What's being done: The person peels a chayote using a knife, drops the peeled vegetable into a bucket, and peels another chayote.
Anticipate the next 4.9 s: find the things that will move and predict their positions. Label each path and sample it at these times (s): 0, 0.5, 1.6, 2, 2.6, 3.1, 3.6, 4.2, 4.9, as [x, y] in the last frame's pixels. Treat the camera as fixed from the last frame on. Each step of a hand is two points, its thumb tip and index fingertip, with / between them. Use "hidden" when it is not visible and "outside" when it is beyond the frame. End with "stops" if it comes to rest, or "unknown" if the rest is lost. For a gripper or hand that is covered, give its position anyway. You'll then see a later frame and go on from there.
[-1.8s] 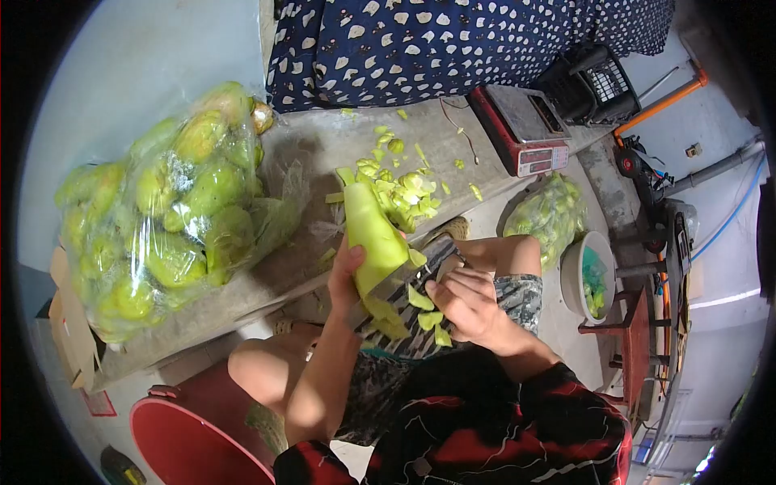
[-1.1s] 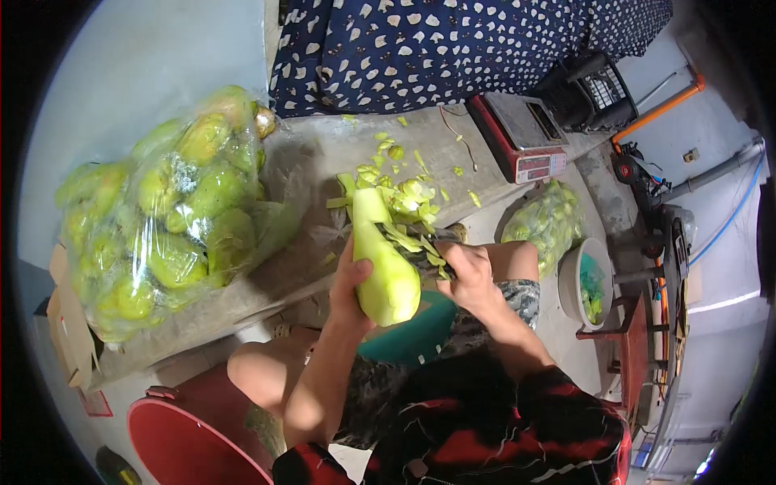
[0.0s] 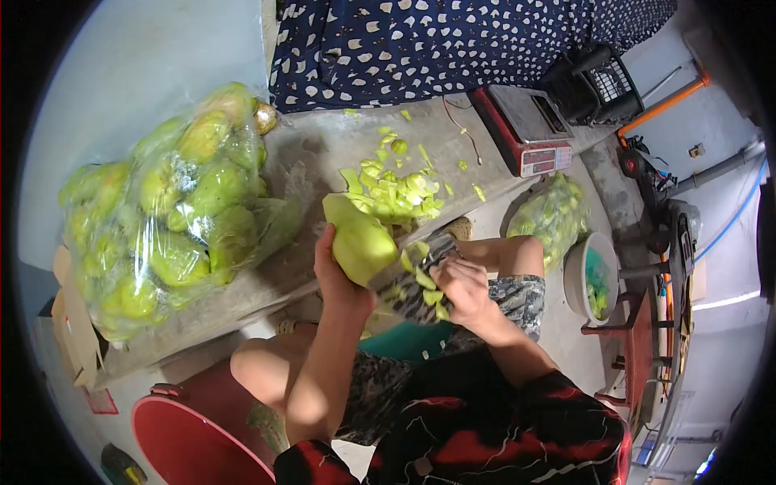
peeled pale green chayote: [359, 240] [360, 247] [363, 249] [373, 252] [389, 260] [370, 250] [367, 246] [366, 244] [378, 257]
black patterned cleaver knife: [415, 280] [395, 305] [412, 248] [412, 248] [423, 227] [435, 194] [417, 290] [414, 280] [426, 255]
left hand: [326, 225]/[360, 213] [325, 234]/[369, 224] [330, 235]/[359, 212] [351, 239]/[372, 219] [366, 251]/[390, 222] [325, 233]/[363, 214] [337, 232]/[375, 219] [336, 239]/[371, 213] [353, 251]/[377, 221]
right hand: [427, 280]/[435, 273] [409, 290]/[425, 299] [436, 274]/[436, 253] [440, 276]/[443, 257] [441, 251]/[441, 235] [445, 217]/[451, 209] [430, 281]/[443, 287] [432, 276]/[441, 272] [440, 273]/[447, 253]

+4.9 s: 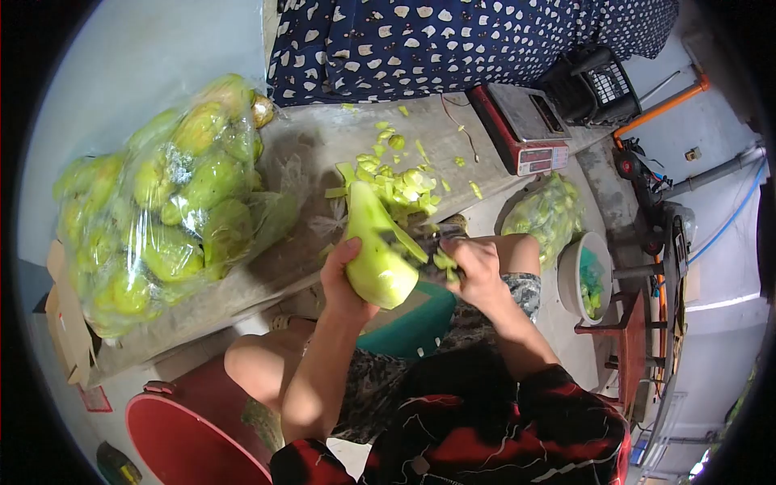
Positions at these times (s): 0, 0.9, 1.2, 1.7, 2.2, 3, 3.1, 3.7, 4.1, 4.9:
peeled pale green chayote: [377, 252] [390, 260] [401, 264] [376, 243] [380, 244] [388, 254] [393, 256] [396, 253] [386, 251] [395, 228]
black patterned cleaver knife: [424, 251] [427, 235] [425, 214] [429, 250] [412, 296] [418, 258] [425, 236] [429, 212] [421, 237] [412, 264]
left hand: [351, 246]/[376, 215] [364, 253]/[398, 215] [377, 259]/[410, 224] [339, 220]/[375, 207] [346, 224]/[388, 217] [361, 235]/[386, 215] [376, 242]/[391, 212] [365, 225]/[388, 206] [381, 249]/[370, 195] [431, 282]/[400, 207]
right hand: [439, 270]/[446, 249] [442, 257]/[446, 236] [442, 239]/[448, 229] [441, 259]/[449, 253] [432, 284]/[445, 289] [446, 278]/[445, 251] [448, 262]/[450, 235] [444, 233]/[447, 228] [444, 252]/[444, 237] [444, 277]/[436, 253]

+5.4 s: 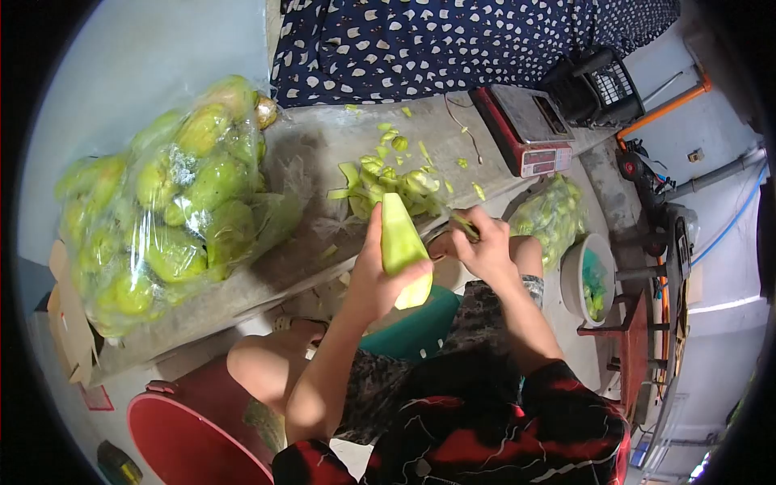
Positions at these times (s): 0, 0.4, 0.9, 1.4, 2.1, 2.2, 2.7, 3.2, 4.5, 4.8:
peeled pale green chayote: [404, 251] [381, 246] [357, 238] [348, 237] [361, 240] [362, 238] [363, 251] [369, 251] [432, 240] [434, 238]
black patterned cleaver knife: [453, 218] [510, 216] [417, 200] [422, 249] [400, 264] [400, 264] [406, 288] [410, 283] [456, 265] [454, 262]
left hand: [430, 270]/[384, 203] [370, 228]/[354, 197] [338, 217]/[338, 199] [316, 210]/[332, 206] [329, 208]/[333, 208] [325, 209]/[327, 208] [335, 211]/[328, 203] [342, 213]/[334, 203] [413, 257]/[401, 221] [416, 257]/[401, 221]
right hand: [451, 227]/[459, 221] [491, 232]/[496, 240] [431, 236]/[439, 219] [423, 268]/[429, 266] [410, 287]/[415, 282] [412, 288]/[418, 282] [408, 297]/[425, 305] [411, 299]/[424, 299] [455, 270]/[451, 262] [448, 270]/[447, 265]

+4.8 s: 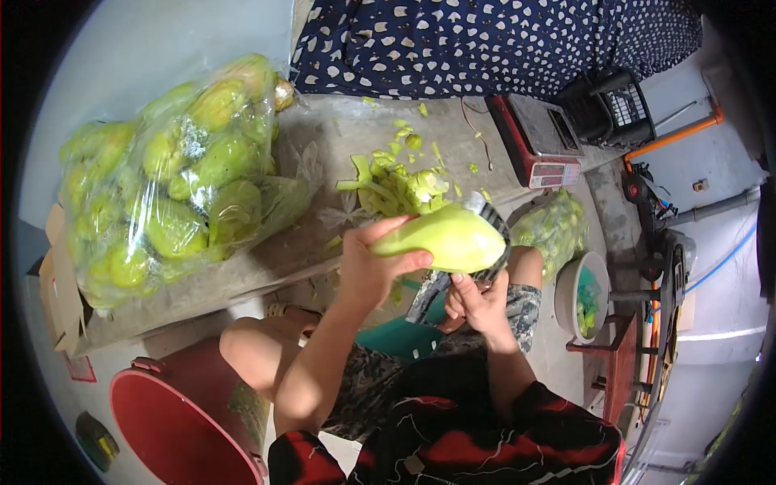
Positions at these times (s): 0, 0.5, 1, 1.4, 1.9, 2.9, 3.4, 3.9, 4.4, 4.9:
peeled pale green chayote: [447, 239] [448, 238] [452, 250] [451, 256] [438, 234] [393, 226] [381, 210] [369, 191] [388, 200] [395, 217]
black patterned cleaver knife: [463, 264] [452, 268] [427, 291] [421, 281] [412, 263] [418, 197] [430, 139] [457, 203] [442, 245] [436, 243]
left hand: [428, 255]/[415, 218] [431, 254]/[419, 221] [441, 262]/[427, 228] [429, 261]/[422, 221] [411, 227]/[404, 211] [393, 210]/[389, 192] [380, 193]/[386, 190] [348, 163]/[364, 165] [364, 164]/[396, 160] [376, 189]/[398, 187]
right hand: [456, 272]/[456, 266] [452, 269]/[450, 270] [427, 291]/[430, 274] [426, 291]/[424, 277] [413, 272]/[416, 250] [417, 220]/[418, 212] [451, 166]/[453, 159] [457, 217]/[465, 222] [451, 249]/[458, 268] [439, 247]/[447, 266]

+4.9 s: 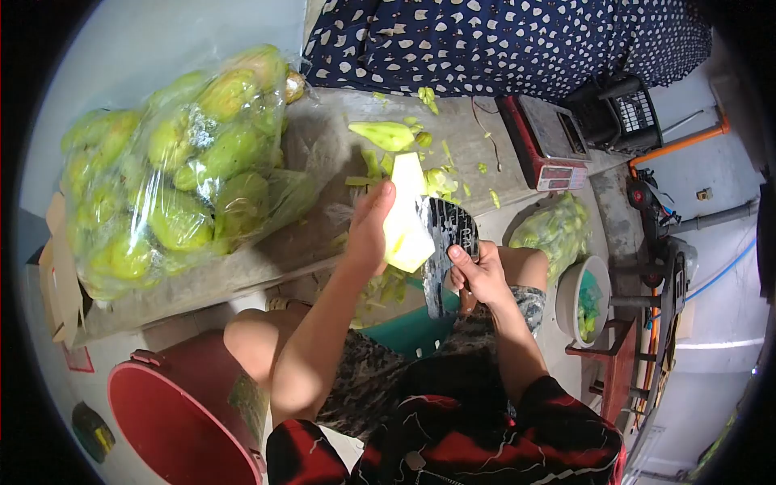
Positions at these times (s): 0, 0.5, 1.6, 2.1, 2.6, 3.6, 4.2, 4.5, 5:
peeled pale green chayote: [407, 215] [407, 215] [406, 218] [362, 201] [347, 197] [354, 199] [354, 200] [358, 200] [365, 192]
black patterned cleaver knife: [447, 242] [444, 238] [445, 239] [436, 262] [393, 260] [377, 240] [368, 231] [370, 230] [390, 218]
left hand: [389, 186]/[412, 184] [382, 182]/[405, 181] [387, 179]/[424, 179] [330, 180]/[352, 167] [312, 197]/[331, 161] [323, 201]/[341, 172] [318, 195]/[350, 182] [323, 194]/[351, 178] [356, 184]/[359, 159]
right hand: [451, 247]/[458, 266] [444, 243]/[452, 260] [448, 242]/[458, 257] [436, 278]/[445, 272] [414, 299]/[423, 283] [397, 283]/[407, 270] [396, 278]/[403, 267] [397, 273]/[402, 258] [409, 255]/[418, 249]

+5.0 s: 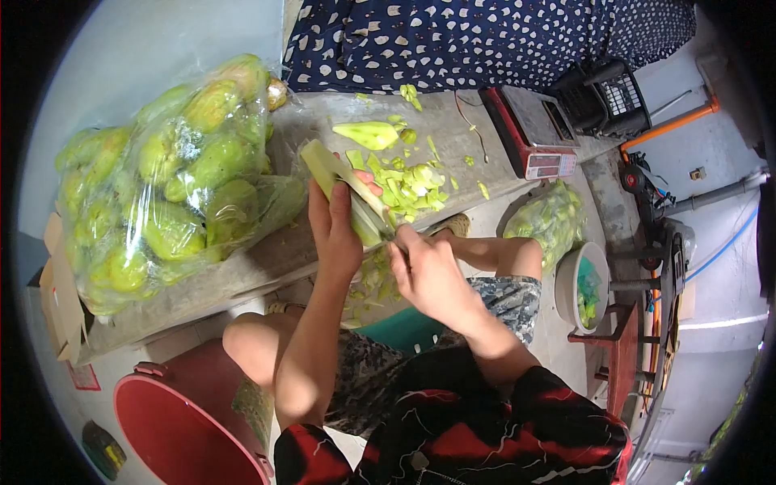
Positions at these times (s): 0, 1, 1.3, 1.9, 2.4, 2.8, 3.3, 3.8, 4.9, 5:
peeled pale green chayote: [347, 190] [334, 174] [348, 180] [352, 184] [355, 185] [352, 186] [350, 186] [355, 188] [372, 194] [368, 192]
black patterned cleaver knife: [372, 215] [406, 183] [415, 205] [418, 215] [423, 214] [424, 216] [420, 219] [415, 210] [409, 202] [405, 206]
left hand: [336, 184]/[340, 159] [298, 151]/[332, 129] [314, 162]/[347, 136] [321, 163]/[354, 155] [321, 168]/[357, 149] [318, 165]/[355, 142] [316, 166]/[353, 143] [325, 173]/[358, 155] [363, 175]/[383, 169] [353, 176]/[376, 169]
right hand: [394, 249]/[402, 243] [419, 190]/[432, 208] [426, 209]/[445, 225] [429, 220]/[445, 235] [433, 218]/[452, 236] [434, 220]/[451, 239] [432, 225]/[447, 240] [426, 217]/[445, 235] [415, 210]/[431, 228] [416, 214]/[431, 230]

